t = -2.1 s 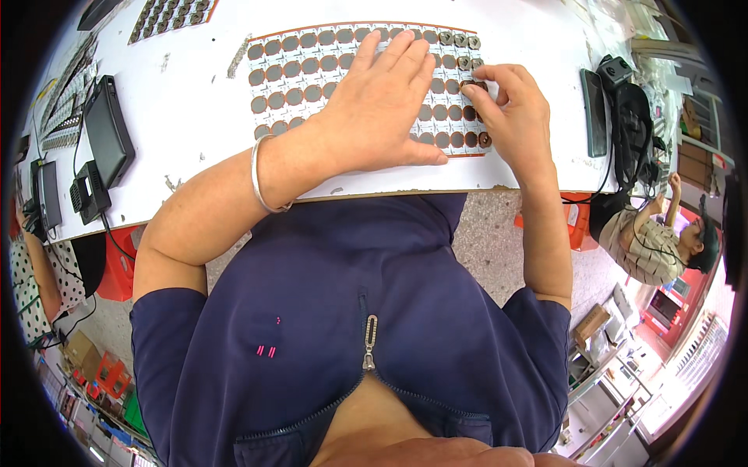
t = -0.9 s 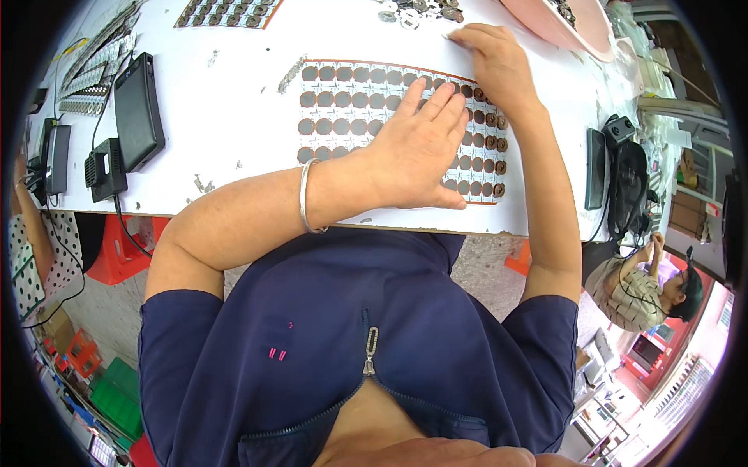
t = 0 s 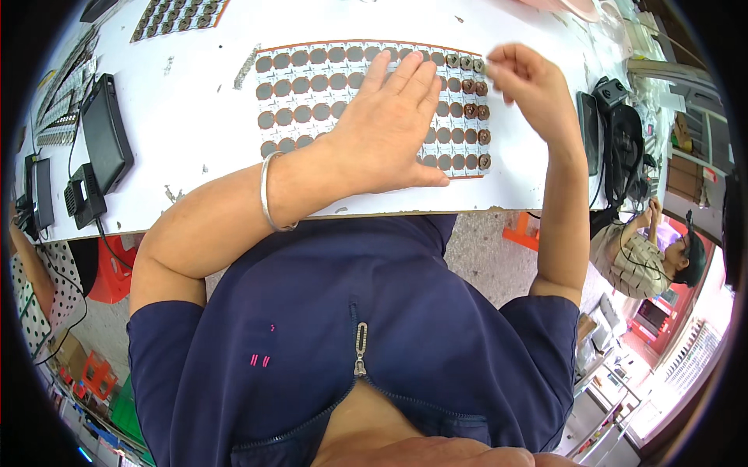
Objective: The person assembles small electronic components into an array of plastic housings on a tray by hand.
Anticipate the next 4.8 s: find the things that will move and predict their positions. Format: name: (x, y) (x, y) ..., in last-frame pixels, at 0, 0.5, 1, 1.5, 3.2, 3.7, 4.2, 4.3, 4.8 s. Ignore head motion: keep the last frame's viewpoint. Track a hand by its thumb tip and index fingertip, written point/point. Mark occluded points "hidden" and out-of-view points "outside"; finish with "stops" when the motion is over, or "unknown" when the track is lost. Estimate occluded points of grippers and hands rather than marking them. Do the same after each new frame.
round metal component: (489, 63) (473, 137) (473, 135) (473, 143) stops
round metal component: hidden hidden hidden hidden (500, 76) (484, 167) (471, 170) stops
right hand: (488, 69)/(485, 64) (473, 137)/(472, 130) (472, 143)/(478, 128) (474, 38)/(470, 18) (508, 75)/(504, 65) (489, 161)/(484, 152) (475, 167)/(474, 158) (475, 169)/(476, 157) (470, 174)/(478, 156)

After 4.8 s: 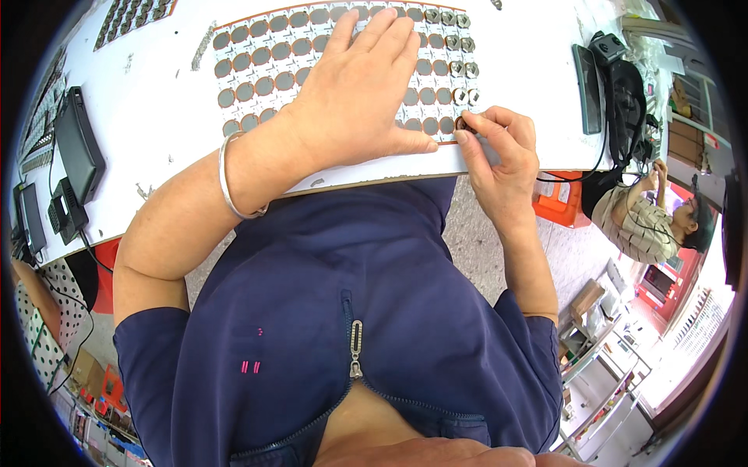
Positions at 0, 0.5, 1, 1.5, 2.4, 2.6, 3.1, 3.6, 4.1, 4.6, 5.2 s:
round metal component: hidden outside (551, 27) (513, 31) (523, 39) (516, 42) (512, 44) (503, 18) (523, 15) (515, 27) (518, 46)
round metal component: hidden hidden hidden hidden (511, 35) (504, 38) (497, 39) (490, 14) (512, 9) outside outside
left hand: (421, 129)/(415, 33) (422, 139)/(414, 34) (418, 139)/(415, 36) (417, 142)/(412, 35) (500, 42)/(502, 19) (496, 38)/(493, 29) (497, 30)/(488, 37) (488, 11)/(481, 16) (500, 1)/(506, 3) outside (481, 31)/(474, 42)
right hand: (463, 133)/(469, 113) (505, 8)/outside (551, 27)/(546, 18) (516, 36)/(515, 23) (503, 37)/(488, 19) (497, 39)/(482, 22) (501, 42)/(486, 18) (485, 22)/(475, 3) (511, 11)/outside (509, 33)/(507, 11) (516, 50)/(504, 37)

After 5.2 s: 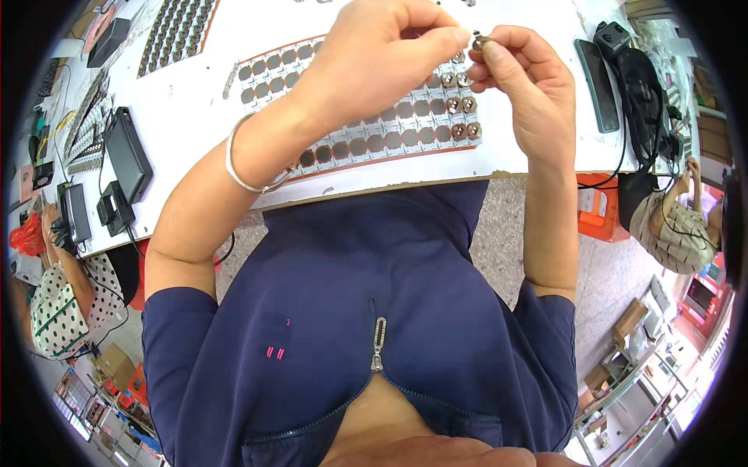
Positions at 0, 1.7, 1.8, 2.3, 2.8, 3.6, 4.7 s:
round metal component: (480, 43) (443, 52) (455, 56) (429, 60) stops
round metal component: hidden hidden hidden outside (476, 2) (490, 47) (441, 85)
left hand: (452, 39)/(452, 50) (431, 136)/(409, 56) (437, 141)/(419, 59) (410, 154)/(399, 68) (409, 152)/(399, 65) (406, 148)/(397, 62) (408, 145)/(402, 60)
right hand: (491, 49)/(481, 40) (461, 62)/(458, 46) (471, 68)/(467, 53) (462, 11)/(458, 0) (479, 4)/(476, 2) (494, 53)/(482, 41) (445, 90)/(449, 73)

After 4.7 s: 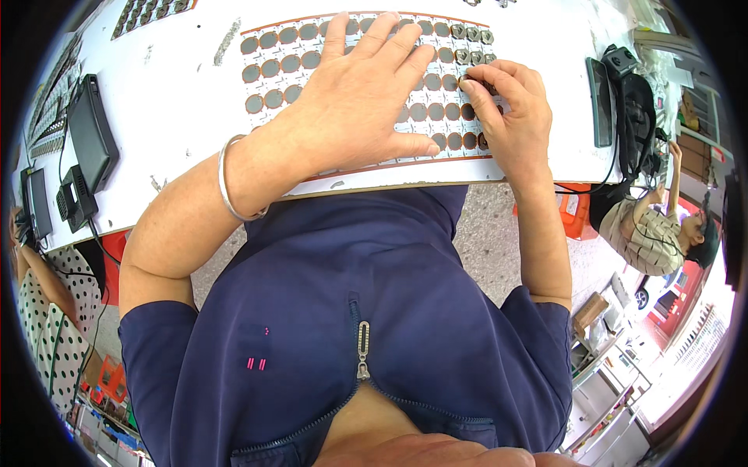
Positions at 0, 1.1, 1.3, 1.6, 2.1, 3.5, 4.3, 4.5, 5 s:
round metal component: hidden (515, 6) outside (530, 24) (531, 42) (472, 106) stops
left hand: (420, 139)/(430, 49) (418, 140)/(421, 44) (419, 144)/(418, 48) (445, 147)/(446, 55) (446, 135)/(441, 47) (418, 155)/(420, 43) (422, 154)/(422, 42) (423, 154)/(422, 42) (421, 159)/(417, 45)
right hand: (466, 87)/(473, 72) (519, 2)/outside (515, 3)/outside (536, 26)/(535, 22) (537, 47)/(529, 39) (477, 111)/(475, 108) (463, 116)/(470, 99) (461, 118)/(469, 100) (495, 22)/(475, 1)

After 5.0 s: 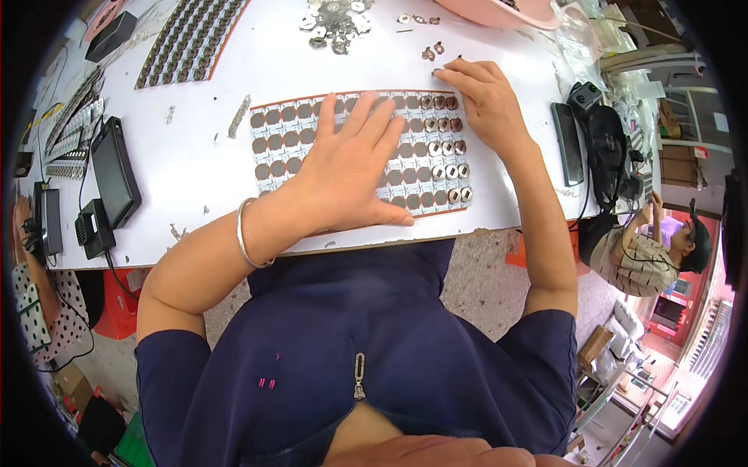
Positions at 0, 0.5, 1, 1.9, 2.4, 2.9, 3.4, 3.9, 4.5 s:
round metal component: (438, 74) (467, 90) (443, 192) stops
round metal component: (469, 67) (469, 67) (469, 67) (469, 67) (471, 65) (473, 84) (470, 84) (491, 79) (432, 189)
left hand: (402, 219)/(395, 119) (401, 214)/(395, 116) (405, 210)/(398, 114) (406, 211)/(394, 113) (402, 213)/(392, 114) (399, 210)/(391, 112) (404, 211)/(395, 112) (405, 207)/(395, 109) (408, 200)/(393, 108)
right hand: (463, 87)/(444, 71) (470, 99)/(464, 88) (454, 192)/(452, 190) (443, 201)/(447, 185) (472, 70)/(477, 58) (496, 84)/(489, 80) (468, 85)/(474, 83) (488, 83)/(489, 80) (441, 185)/(439, 179)

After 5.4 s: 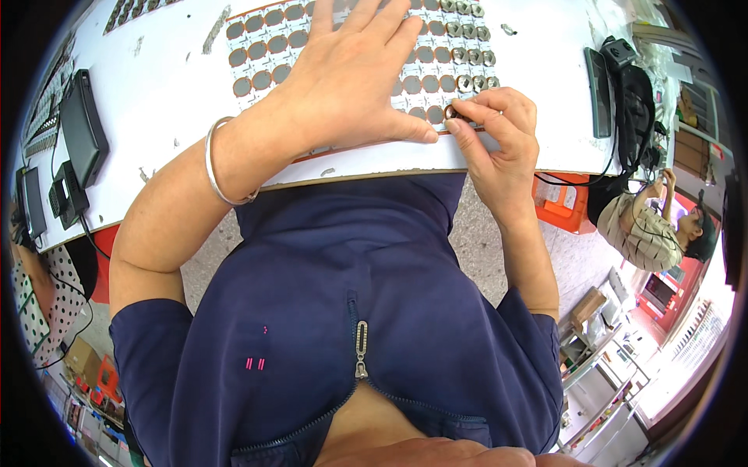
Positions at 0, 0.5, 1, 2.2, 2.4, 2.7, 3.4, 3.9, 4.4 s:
round metal component: (508, 29) (503, 27) (510, 31) (512, 43) (458, 84) (447, 86) stops
round metal component: hidden hidden hidden hidden hidden hidden hidden outside (444, 58)
left hand: (425, 125)/(408, 17) (414, 135)/(412, 19) (414, 135)/(411, 21) (419, 130)/(409, 21) (420, 126)/(405, 20) (422, 127)/(409, 20) (419, 133)/(410, 21) stops
right hand: (452, 123)/(457, 107) (507, 31)/(498, 18) (521, 37)/(517, 25) (515, 46)/(507, 35) (465, 78)/(456, 73) (456, 85)/(449, 75) (458, 59)/(462, 41) outside (454, 56)/(446, 51)

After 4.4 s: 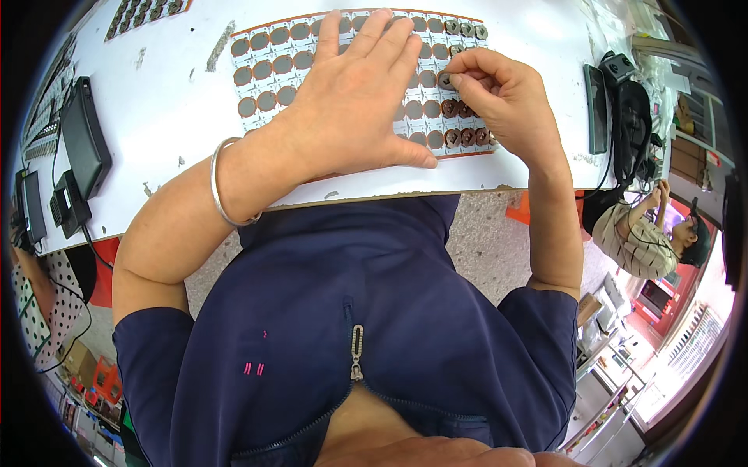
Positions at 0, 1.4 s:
right hand: (456, 77)/(449, 71) outside

